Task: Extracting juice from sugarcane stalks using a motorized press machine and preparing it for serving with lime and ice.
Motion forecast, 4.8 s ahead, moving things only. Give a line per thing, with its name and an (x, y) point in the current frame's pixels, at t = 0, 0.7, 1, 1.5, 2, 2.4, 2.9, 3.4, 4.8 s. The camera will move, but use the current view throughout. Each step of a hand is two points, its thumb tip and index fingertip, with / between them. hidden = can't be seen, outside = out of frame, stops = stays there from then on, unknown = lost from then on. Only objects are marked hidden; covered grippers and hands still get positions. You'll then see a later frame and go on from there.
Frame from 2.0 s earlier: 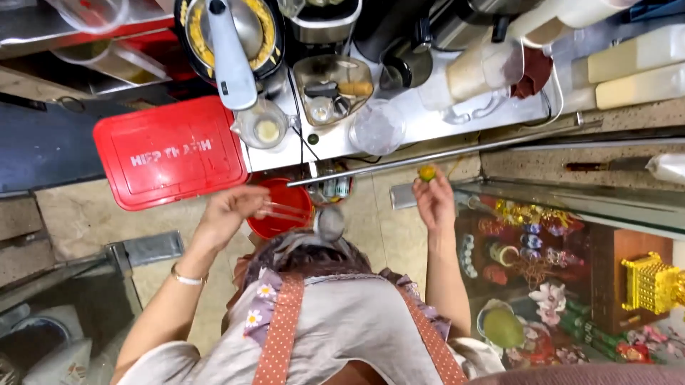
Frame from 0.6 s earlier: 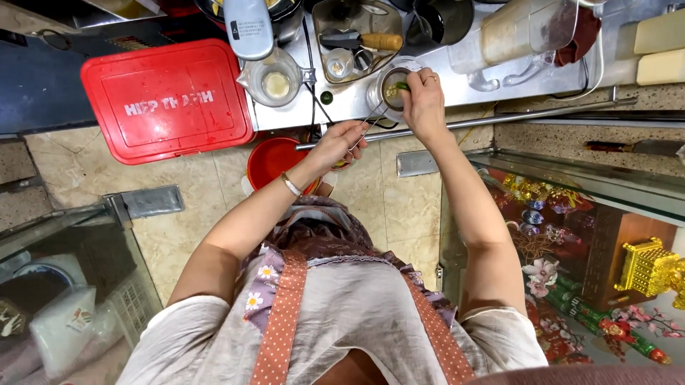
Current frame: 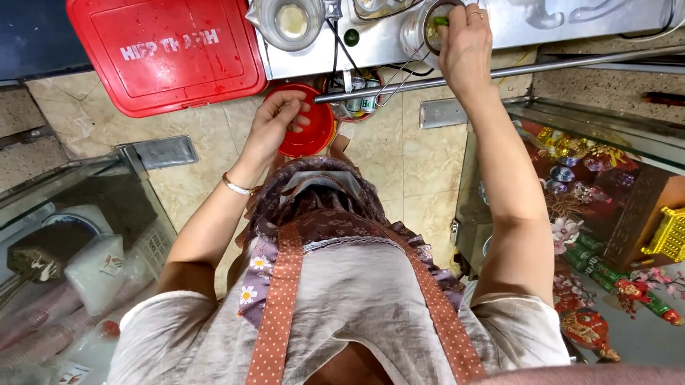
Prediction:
green lime half: (440, 21) (397, 120) hidden hidden hidden hidden hidden hidden hidden
dark green lime half: (351, 37) (351, 37) (351, 37) (351, 37) (406, 46) (464, 54) (459, 28) (449, 21) hidden
left hand: (296, 102)/(305, 96) (268, 123)/(275, 118) (259, 127)/(266, 122) (264, 126)/(269, 118) (395, 75)/(396, 68) (404, 72)/(407, 81) (410, 65)/(415, 74) (407, 56)/(412, 65) (397, 66)/(402, 75)
right hand: (448, 31)/(452, 24) (402, 116)/(397, 123) (367, 116)/(370, 115) (345, 78)/(338, 49) (368, 90)/(373, 74) (460, 65)/(473, 42) (449, 28)/(467, 26) (450, 26)/(455, 14) (443, 4)/(461, 8)

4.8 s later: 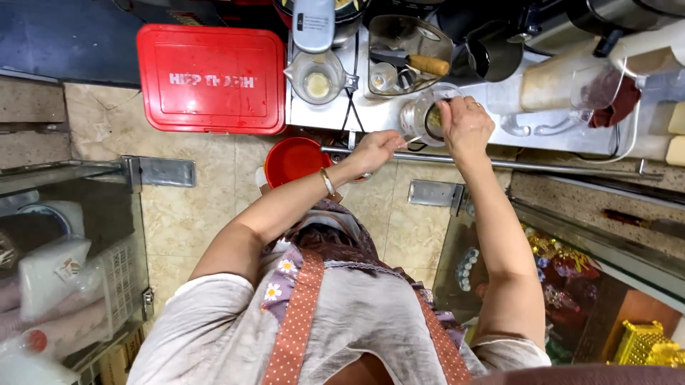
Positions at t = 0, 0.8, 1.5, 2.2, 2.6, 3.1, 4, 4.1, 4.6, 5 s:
small metal strainer: (436, 121) (341, 176) (317, 168) (333, 171) (307, 134) hidden hidden hidden hidden hidden
left hand: (398, 140)/(401, 148) (320, 205)/(321, 201) (223, 193)/(222, 189) (219, 196)/(220, 193) (218, 186)/(219, 179) (147, 63)/(144, 44) outside outside outside outside
right hand: (439, 103)/(452, 109) (324, 198)/(325, 184) (329, 169)/(327, 166) (341, 168)/(337, 169) (307, 128)/(312, 131) (281, 168)/(283, 162) outside outside outside (177, 17)/(174, 27)

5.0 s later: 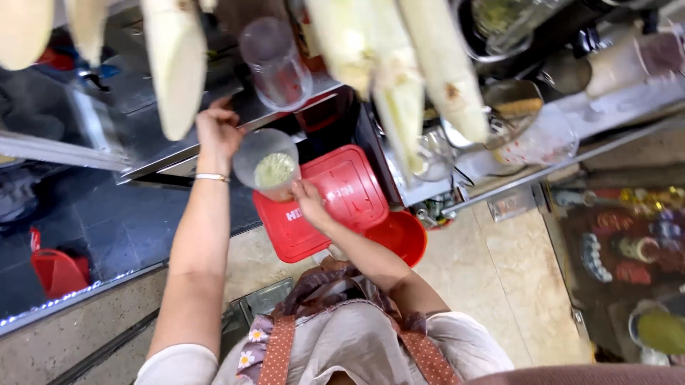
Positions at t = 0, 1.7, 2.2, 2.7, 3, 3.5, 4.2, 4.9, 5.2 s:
clear plastic juice pitcher: (268, 164) (628, 188) (630, 183) (636, 183) (601, 196) (436, 252) (268, 141) (256, 146) (256, 146)
right hand: (294, 182)/(290, 190) (658, 152)/(659, 172) (662, 152)/(662, 173) (670, 154)/(669, 174) (657, 194)/(639, 208) (487, 269)/(471, 278) (283, 135)/(280, 146) (16, 48)/(17, 29) (1, 37)/(4, 22)

